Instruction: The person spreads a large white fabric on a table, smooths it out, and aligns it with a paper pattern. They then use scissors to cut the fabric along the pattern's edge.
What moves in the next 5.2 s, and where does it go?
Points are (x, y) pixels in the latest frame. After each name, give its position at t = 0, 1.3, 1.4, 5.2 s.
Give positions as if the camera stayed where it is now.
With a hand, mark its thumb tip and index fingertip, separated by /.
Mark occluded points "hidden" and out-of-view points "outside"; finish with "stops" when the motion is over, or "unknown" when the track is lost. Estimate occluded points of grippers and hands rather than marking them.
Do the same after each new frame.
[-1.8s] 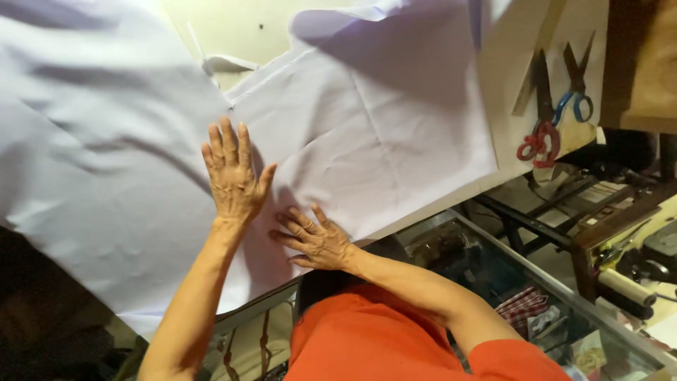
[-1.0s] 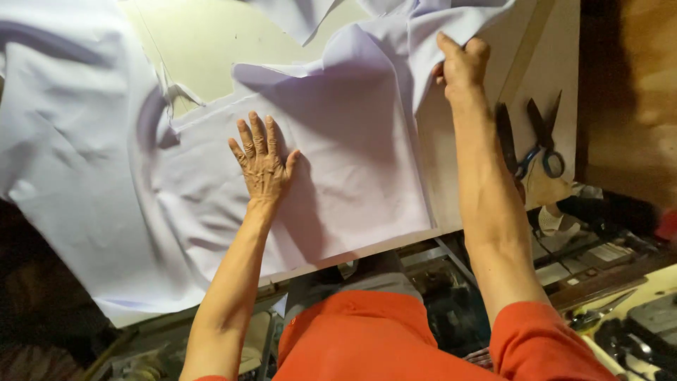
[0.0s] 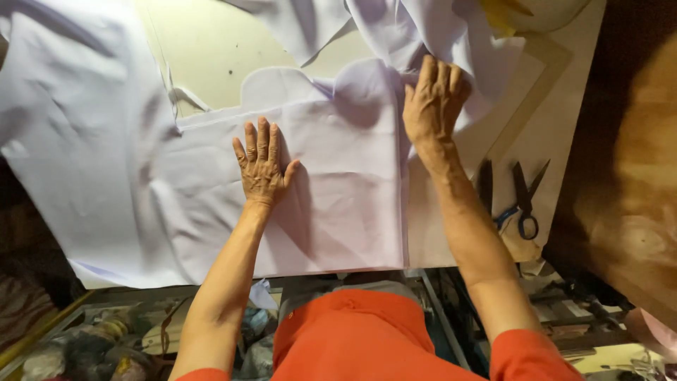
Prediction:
large white fabric: (233, 185) (225, 190) (226, 191) (129, 249)
cut white fabric pattern piece: (301, 25) (301, 25) (301, 25) (398, 0)
right hand: (410, 86)/(419, 61) (344, 184)/(352, 191) (341, 190)/(349, 194) outside

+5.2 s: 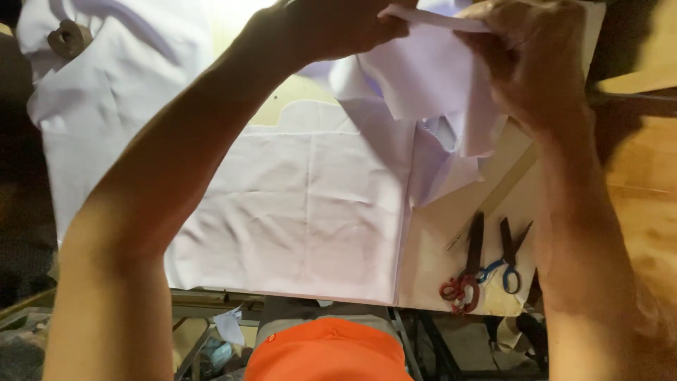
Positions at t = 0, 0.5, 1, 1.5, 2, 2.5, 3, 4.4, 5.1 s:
cut white fabric pattern piece: (434, 69) (569, 72) (297, 185) (297, 201) (291, 224) (286, 225) (283, 229) (300, 225) (294, 246)
right hand: (447, 27)/(485, 50) (635, 35)/(614, 47) (442, 235)/(445, 232) (380, 281)/(374, 274) (375, 288)/(378, 282) (376, 291)/(382, 293) (376, 299)/(381, 303) (372, 295)/(379, 303) (376, 298)/(385, 298)

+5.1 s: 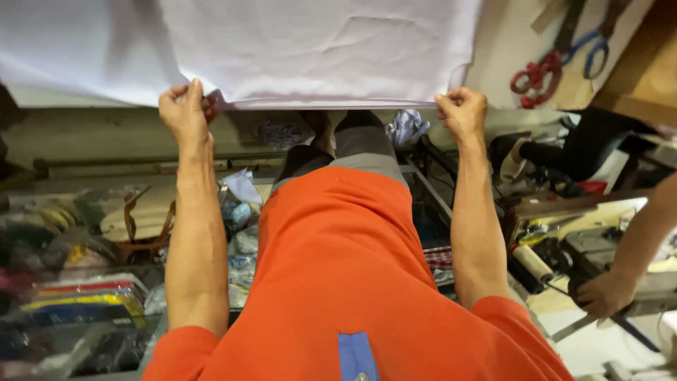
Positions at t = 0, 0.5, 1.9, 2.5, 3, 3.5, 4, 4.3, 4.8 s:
cut white fabric pattern piece: (323, 44) (328, 23) (330, 27) (327, 38) (330, 41) (329, 25) (323, 25) (326, 32) (329, 38)
left hand: (196, 79)/(183, 88) (244, 86)/(241, 93) (281, 108)/(255, 107) (349, 102)/(346, 104) (353, 106)/(348, 101) (351, 99)/(346, 101) (354, 133)/(366, 115) (356, 134)/(366, 106) (355, 135)/(363, 107)
right hand: (436, 95)/(443, 96) (438, 96)/(438, 100) (438, 107)/(453, 103) (383, 103)/(389, 103) (378, 103)/(386, 104) (364, 99)/(372, 102) (365, 93)/(369, 99) (364, 93)/(371, 98) (365, 102)/(365, 106)

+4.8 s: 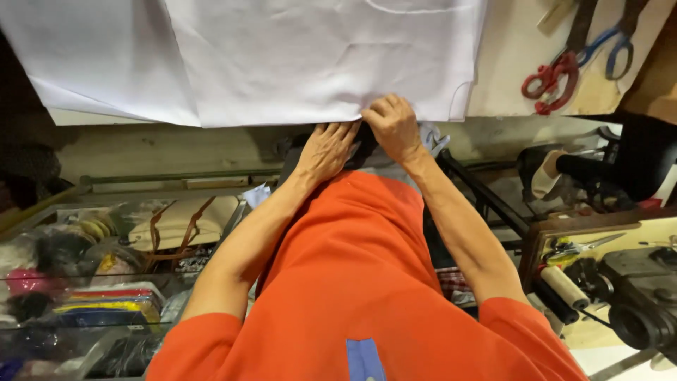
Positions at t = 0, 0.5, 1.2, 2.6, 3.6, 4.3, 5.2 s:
cut white fabric pattern piece: (328, 53) (327, 60) outside outside outside outside outside
left hand: (355, 146)/(363, 118) (339, 150)/(348, 137) outside (456, 61)/(474, 41) outside unknown
right hand: (363, 113)/(363, 117) (364, 116)/(366, 117) outside (503, 81)/(505, 77) (483, 79)/(486, 87) (488, 77)/(489, 89) (490, 77)/(485, 85)

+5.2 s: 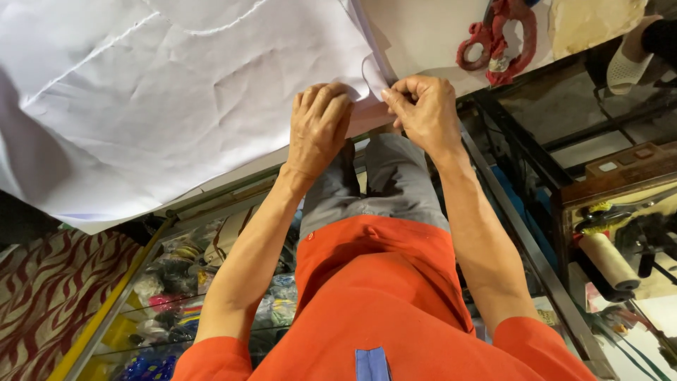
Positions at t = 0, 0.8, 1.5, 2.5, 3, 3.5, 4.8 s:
cut white fabric pattern piece: (196, 74) (210, 75) (209, 77) (261, 83) (276, 78) (202, 86) (179, 90)
left hand: (351, 101)/(351, 101) (358, 98)/(354, 100) (353, 99)/(355, 98) (333, 10)/(341, 2) unknown
right hand: (385, 92)/(386, 99) (392, 128)/(381, 112) (393, 118)/(394, 103) (377, 96)/(384, 107) (383, 97)/(386, 110) (381, 104)/(393, 112) (378, 101)/(369, 59)

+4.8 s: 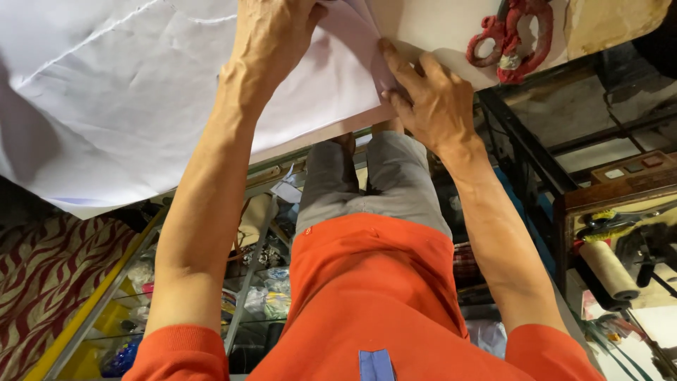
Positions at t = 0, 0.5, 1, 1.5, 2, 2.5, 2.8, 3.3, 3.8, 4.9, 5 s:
cut white fabric pattern piece: (180, 69) (180, 69) (200, 99) (225, 114) (220, 125) (221, 124) (219, 124) (234, 112) (156, 111) (102, 155) (101, 157)
right hand: (389, 92)/(384, 45) (388, 92)/(382, 49) (387, 93)/(369, 47) (388, 96)/(370, 51) (386, 100)/(370, 56) (386, 100)/(379, 53) (385, 101)/(381, 50) (327, 148)/(321, 103) (306, 130)/(297, 74) (294, 134)/(278, 92) (300, 130)/(285, 83)

